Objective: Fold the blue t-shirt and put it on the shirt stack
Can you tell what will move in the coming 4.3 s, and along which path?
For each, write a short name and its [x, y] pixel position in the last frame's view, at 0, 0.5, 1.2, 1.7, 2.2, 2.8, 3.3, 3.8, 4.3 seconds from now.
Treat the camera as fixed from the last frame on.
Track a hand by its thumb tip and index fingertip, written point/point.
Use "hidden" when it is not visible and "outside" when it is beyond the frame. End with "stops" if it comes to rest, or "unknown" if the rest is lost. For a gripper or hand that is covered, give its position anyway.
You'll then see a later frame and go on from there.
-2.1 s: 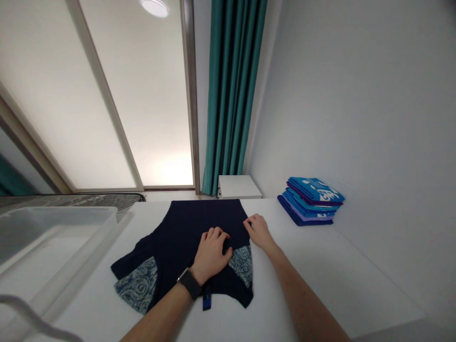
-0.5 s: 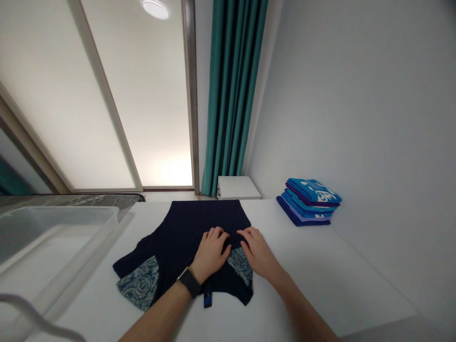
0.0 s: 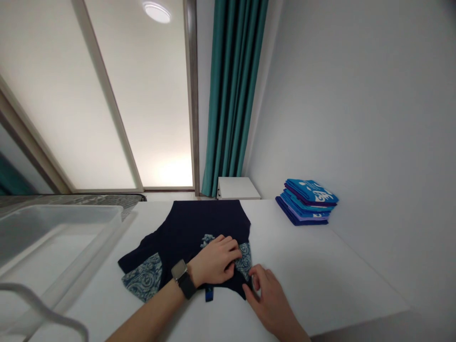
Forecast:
left hand: [233, 265]/[238, 262] [230, 264]/[230, 268] [232, 262]/[231, 264] [218, 243]/[223, 243] [215, 240]/[221, 235] [239, 266]/[237, 242] [240, 269]/[237, 246] [240, 269]/[235, 245] [234, 261]/[232, 242]
right hand: [249, 286]/[248, 282] [254, 290]/[243, 287] [246, 308]/[237, 276] [238, 254]/[227, 241] [228, 268]/[221, 247] [244, 249]/[240, 233] [243, 243]/[244, 229] [238, 237]/[242, 224] [240, 249]/[239, 231]

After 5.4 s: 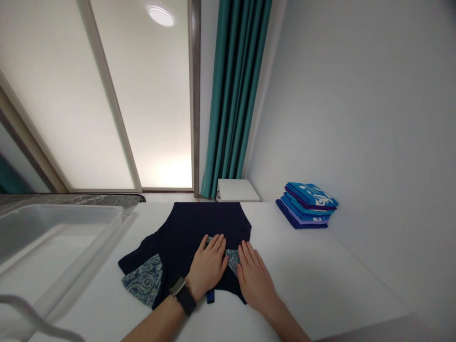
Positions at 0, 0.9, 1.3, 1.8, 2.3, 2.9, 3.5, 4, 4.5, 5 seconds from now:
left hand: [228, 255]/[230, 242] [214, 239]/[218, 229] [144, 237]/[151, 233] [145, 241]/[145, 244] [141, 239]/[142, 234] [132, 243]/[137, 239] [130, 245]/[137, 241] [133, 239]/[139, 242] [144, 250]/[154, 237] [157, 243]/[164, 239]
right hand: [239, 266]/[238, 248] [229, 240]/[235, 224] [179, 267]/[178, 247] [166, 288]/[160, 268] [166, 288]/[160, 269] [166, 287]/[159, 269] [127, 292]/[120, 288] [139, 279]/[125, 283] [170, 261]/[161, 262] [171, 244]/[176, 227]

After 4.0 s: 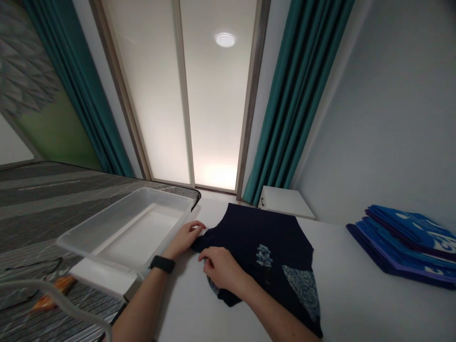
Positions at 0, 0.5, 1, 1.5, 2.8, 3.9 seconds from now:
navy t-shirt with patterned sleeves: [254, 250] [261, 250] stops
left hand: [203, 227]/[206, 230] [212, 240]/[218, 230] [221, 236]/[227, 234] [204, 231]/[212, 219] [223, 227]/[225, 225] [224, 289]/[240, 260]
right hand: [208, 263]/[198, 263] [231, 257]/[224, 254] [231, 240]/[235, 225] [240, 239]/[235, 229] [245, 242]/[242, 242] [249, 242]/[243, 239]

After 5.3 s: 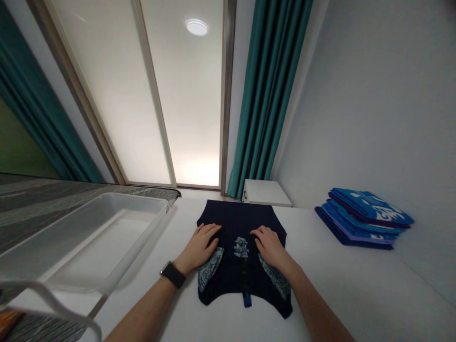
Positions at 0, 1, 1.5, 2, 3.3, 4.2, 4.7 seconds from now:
left hand: [216, 239]/[222, 228] [206, 229]/[212, 225] [202, 227]/[205, 225] [201, 225]/[202, 227] [223, 254]/[229, 231] [224, 254]/[226, 232] [228, 267]/[233, 243]
right hand: [257, 239]/[250, 235] [254, 239]/[244, 238] [232, 239]/[227, 238] [225, 236]/[220, 233] [242, 249]/[235, 235] [243, 249]/[241, 231] [245, 261]/[247, 239]

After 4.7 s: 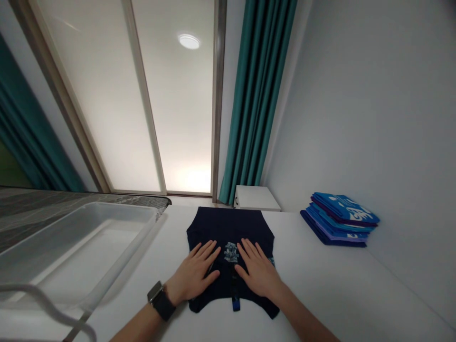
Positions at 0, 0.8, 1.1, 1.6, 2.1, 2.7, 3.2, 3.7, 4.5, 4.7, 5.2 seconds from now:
navy t-shirt with patterned sleeves: [231, 251] [230, 269] [229, 270] [229, 270] [229, 270] [229, 270] [229, 270] [229, 270] [229, 270] [229, 270] [225, 259]
left hand: [219, 273]/[225, 249] [213, 299]/[221, 269] [211, 259]/[216, 239] [210, 244]/[212, 231] [202, 236]/[203, 227] [195, 230]/[199, 228] [196, 230]/[199, 229] [197, 232]/[200, 230] [250, 211]/[253, 210] [253, 207]/[255, 207] [252, 205]/[253, 207]
right hand: [236, 267]/[238, 245] [239, 291]/[236, 263] [245, 256]/[244, 241] [248, 245]/[248, 232] [249, 246]/[248, 232] unknown

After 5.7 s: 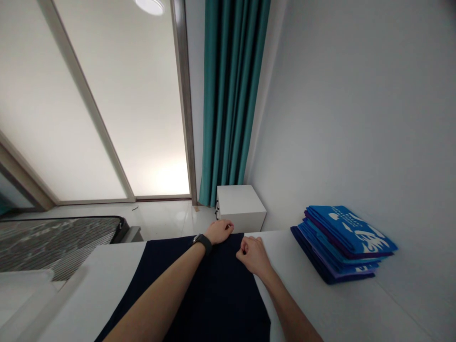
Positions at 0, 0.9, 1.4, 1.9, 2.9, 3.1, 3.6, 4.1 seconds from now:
left hand: [233, 227]/[234, 230] [237, 257]/[235, 260] [235, 232]/[243, 228] [241, 232]/[241, 232] [221, 238]/[220, 237] [205, 232]/[202, 233] [182, 234]/[182, 234] [180, 240]/[180, 237]
right hand: [243, 250]/[243, 252] [242, 239]/[242, 244] [244, 247]/[244, 248] [245, 239]/[242, 237] [246, 238]/[243, 238] [248, 237]/[244, 237] [250, 236]/[246, 236] [251, 235]/[248, 235]

